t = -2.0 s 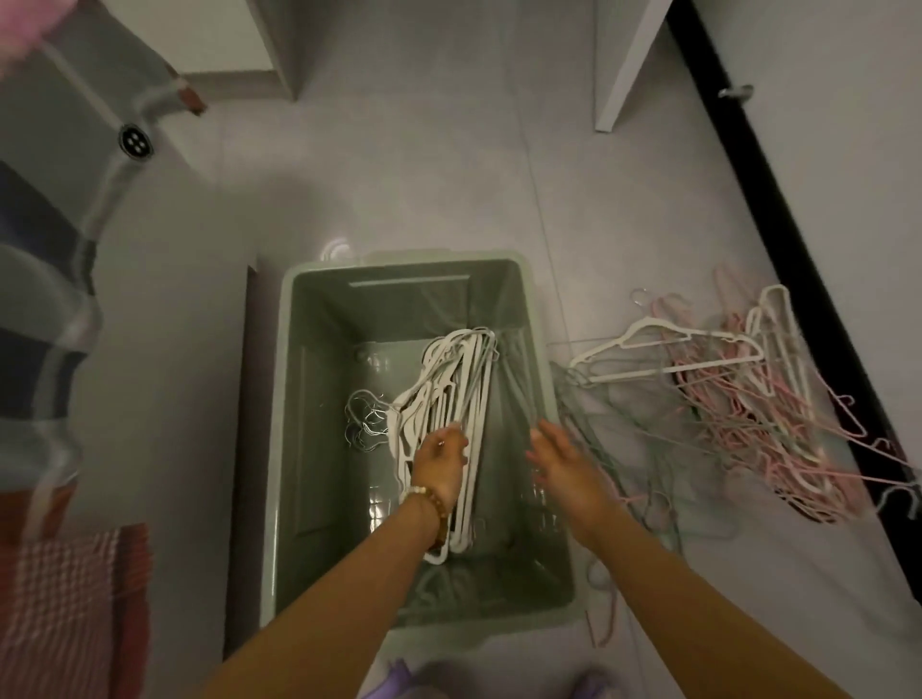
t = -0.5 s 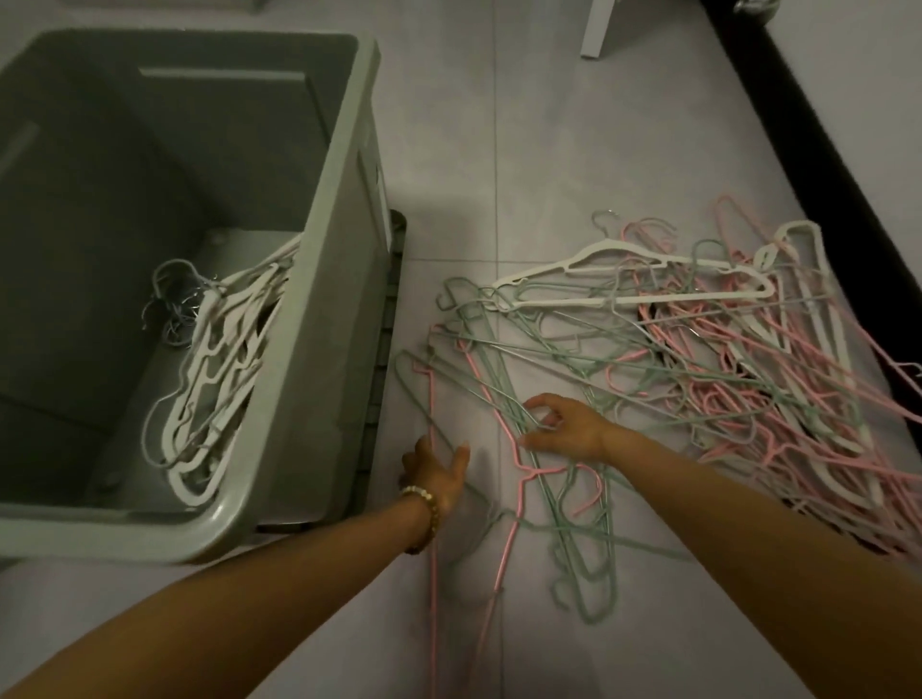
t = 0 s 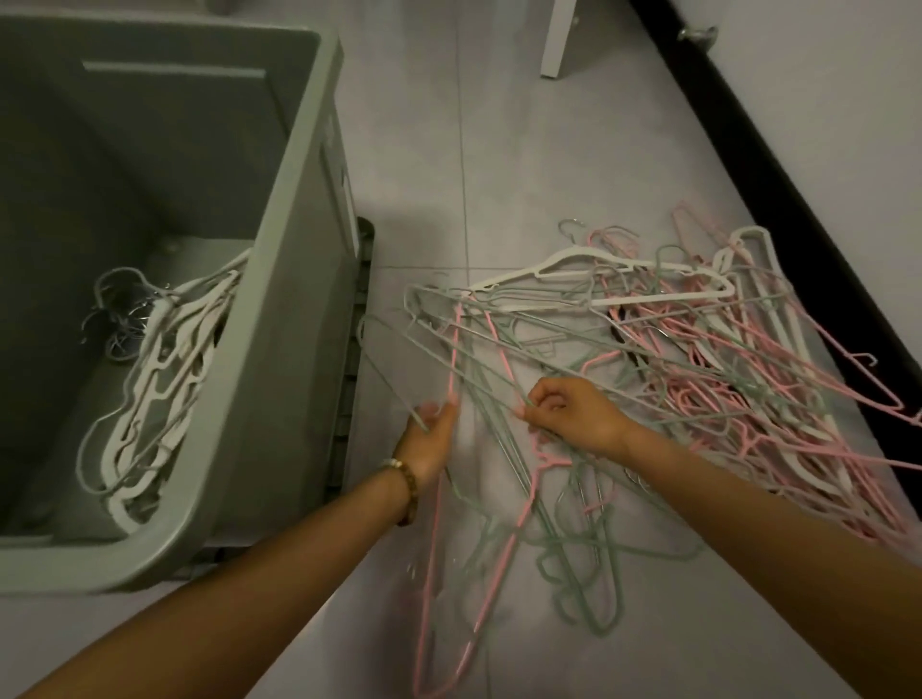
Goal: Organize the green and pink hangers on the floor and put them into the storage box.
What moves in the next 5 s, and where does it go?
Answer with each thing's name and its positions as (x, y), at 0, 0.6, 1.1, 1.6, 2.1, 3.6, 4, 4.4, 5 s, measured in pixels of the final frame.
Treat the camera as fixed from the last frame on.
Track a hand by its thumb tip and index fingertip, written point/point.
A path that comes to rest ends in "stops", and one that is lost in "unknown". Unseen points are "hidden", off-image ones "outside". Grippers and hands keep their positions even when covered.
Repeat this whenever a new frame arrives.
bunch of green hangers with one pink hanger: (483, 454) (525, 342) (511, 359) (575, 283) (583, 311) (512, 415) (590, 383) (591, 383) (519, 362)
left hand: (453, 396)/(460, 431) (467, 260)/(515, 271) (449, 280)/(497, 278) (509, 169)/(548, 191) (533, 247)/(554, 289) (458, 297)/(483, 333) (581, 210)/(558, 269) (650, 358)/(566, 319) (490, 259)/(503, 279)
right hand: (513, 411)/(534, 416) (585, 285)/(582, 280) (544, 298)/(535, 291) (555, 291)/(568, 304) (679, 187)/(618, 194) (657, 322)/(650, 346) (671, 124)/(669, 156) (611, 160)/(578, 203) (616, 296)/(591, 325)

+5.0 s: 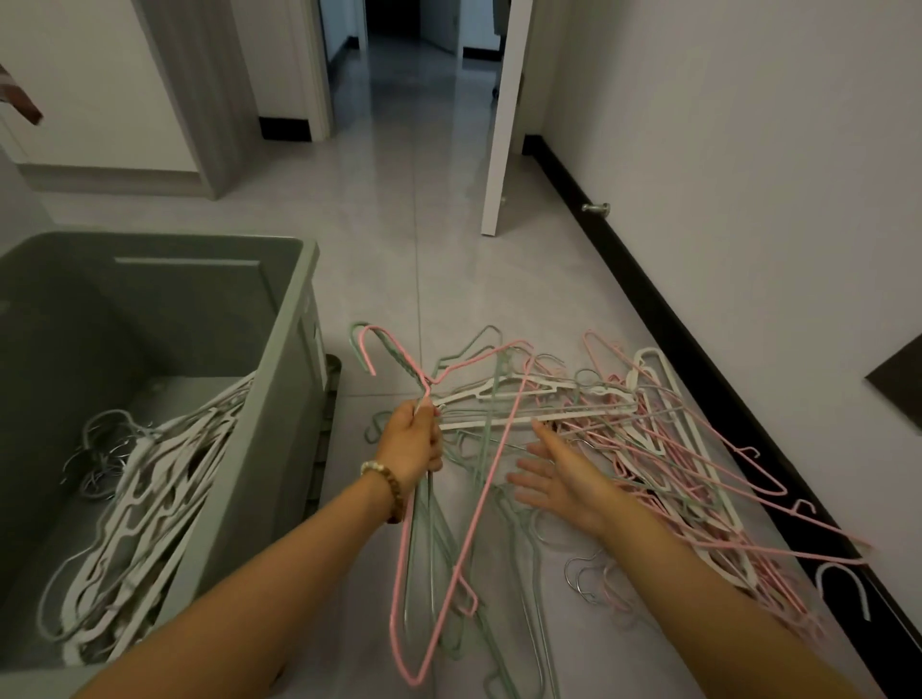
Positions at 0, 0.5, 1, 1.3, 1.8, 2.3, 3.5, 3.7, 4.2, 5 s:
bunch of green hangers with one pink hanger: (454, 483) (457, 322) (50, 379) (47, 465) (99, 491) (112, 506) (142, 506) stops
bunch of green hangers: (497, 576) (497, 576) (497, 576) (497, 576) (497, 576) (497, 576) (497, 576) (497, 576) (497, 576) (493, 505)
left hand: (427, 401)/(436, 417) (399, 262)/(416, 269) (43, 317)/(58, 331) (42, 386)/(36, 418) (74, 397)/(121, 427) (104, 475)/(130, 471) (142, 334)/(149, 324) (234, 296)/(241, 283) (454, 455)/(415, 454) (428, 470)/(446, 476)
right hand: (527, 424)/(516, 445) (495, 251)/(503, 247) (141, 307)/(154, 305) (157, 397)/(134, 407) (173, 445)/(161, 453) (150, 472)/(199, 474) (156, 324)/(161, 319) (359, 315)/(355, 315) (544, 491)/(548, 480) (526, 499)/(542, 480)

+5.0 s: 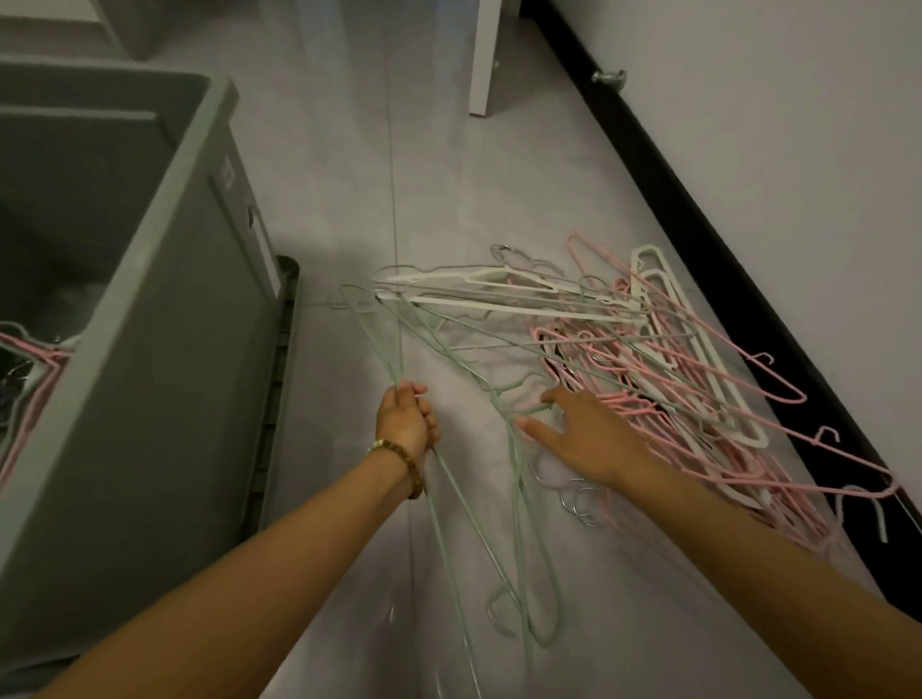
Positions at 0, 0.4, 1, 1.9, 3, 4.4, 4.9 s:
bunch of green hangers: (464, 461) (406, 384) (442, 441) (582, 386) (488, 475) (443, 476) (452, 486)
bunch of white, grey and pink hangers: (504, 293) (504, 293) (504, 293) (504, 293) (479, 362) (570, 311) (570, 311)
left hand: (403, 388)/(423, 394) (368, 270)/(398, 293) (407, 313)/(436, 337) (539, 348)/(549, 357) (432, 446)/(441, 451) (405, 420)/(419, 430) (403, 430)/(386, 419)
right hand: (519, 419)/(539, 398) (478, 363)/(542, 312) (573, 360)/(548, 388) (662, 342)/(665, 365) (573, 366)/(573, 384) (537, 452)/(545, 422) (526, 407)/(535, 378)

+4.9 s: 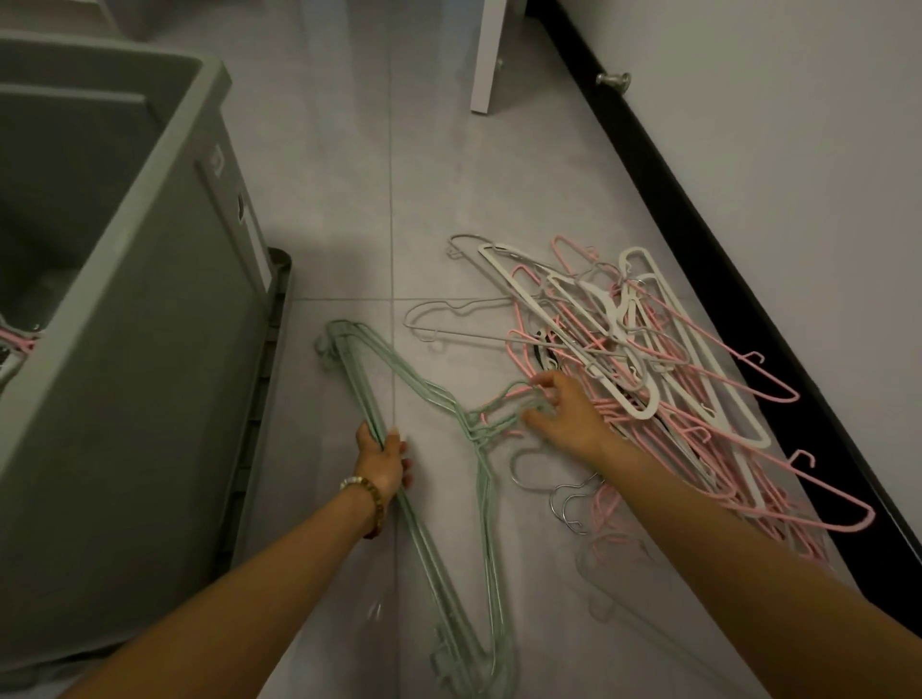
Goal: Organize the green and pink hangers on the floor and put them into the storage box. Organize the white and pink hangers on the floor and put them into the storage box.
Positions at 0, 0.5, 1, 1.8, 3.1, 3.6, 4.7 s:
bunch of green hangers: (439, 490) (420, 430) (372, 123) hidden outside outside hidden
tangled pile of mostly pink hangers: (677, 418) (677, 418) (677, 418) (677, 418) (677, 418) (677, 418) (660, 427)
left hand: (392, 431)/(375, 419) (379, 355)/(400, 333) outside outside outside outside (530, 402)/(508, 389)
right hand: (518, 411)/(528, 382) (519, 398)/(535, 386) (498, 90)/(450, 165) outside (78, 293)/(111, 300) (17, 35)/(79, 59) (661, 430)/(676, 410)

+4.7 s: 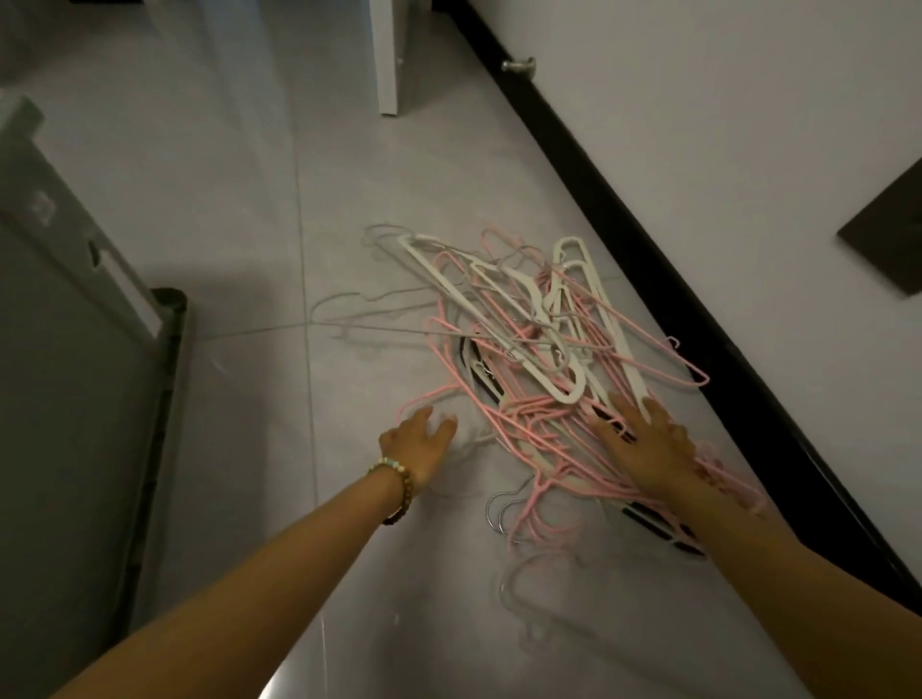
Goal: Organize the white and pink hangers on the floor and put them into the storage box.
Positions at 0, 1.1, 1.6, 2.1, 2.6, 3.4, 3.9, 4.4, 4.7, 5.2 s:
bunch of white, grey and pink hangers: (497, 314) (461, 338) (460, 371) (485, 414) (469, 394) (394, 375) (383, 441) (405, 448) (409, 450) (379, 446)
tangled pile of mostly pink hangers: (591, 418) (503, 480) stops
left hand: (450, 415)/(432, 403) (406, 383)/(408, 389) (393, 395)/(413, 419) (355, 356)/(322, 333) (399, 385)/(396, 369) (349, 373)/(382, 381) (341, 430)/(366, 437) (359, 435)/(378, 442) (370, 437)/(386, 431) (308, 418)/(366, 434)
right hand: (592, 421)/(609, 397) (481, 361)/(487, 364) (458, 364)/(462, 367) (489, 391)/(482, 392) (484, 382)/(464, 393) (505, 373)/(487, 391) (554, 375)/(548, 378) (617, 349)/(606, 347) (519, 337)/(510, 322) (371, 457)/(358, 451)

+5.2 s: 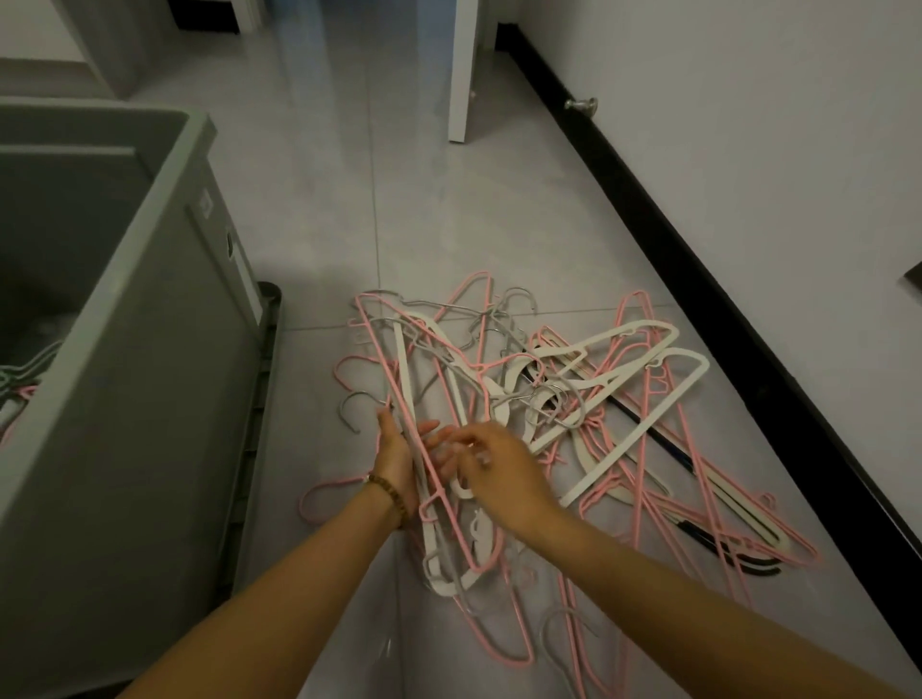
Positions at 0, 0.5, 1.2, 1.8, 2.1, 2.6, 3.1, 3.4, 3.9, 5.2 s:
bunch of white, grey and pink hangers: (447, 440) (472, 341) (470, 344) (509, 261) (140, 48) hidden outside outside outside hidden
white plastic hanger: (583, 389) (583, 389) (583, 389) (583, 389) (583, 389) (583, 389) hidden hidden hidden (566, 423)
left hand: (394, 405)/(444, 424) (458, 360)/(466, 367) (463, 359)/(444, 347) (486, 192)/(441, 16) (209, 73)/(271, 133) outside outside outside outside (472, 436)/(460, 456)
right hand: (458, 443)/(445, 437) (499, 369)/(504, 369) (497, 349)/(507, 345) (570, 221)/(557, 237) (452, 49)/(490, 120) outside outside (6, 346)/(35, 351) outside (524, 457)/(533, 462)

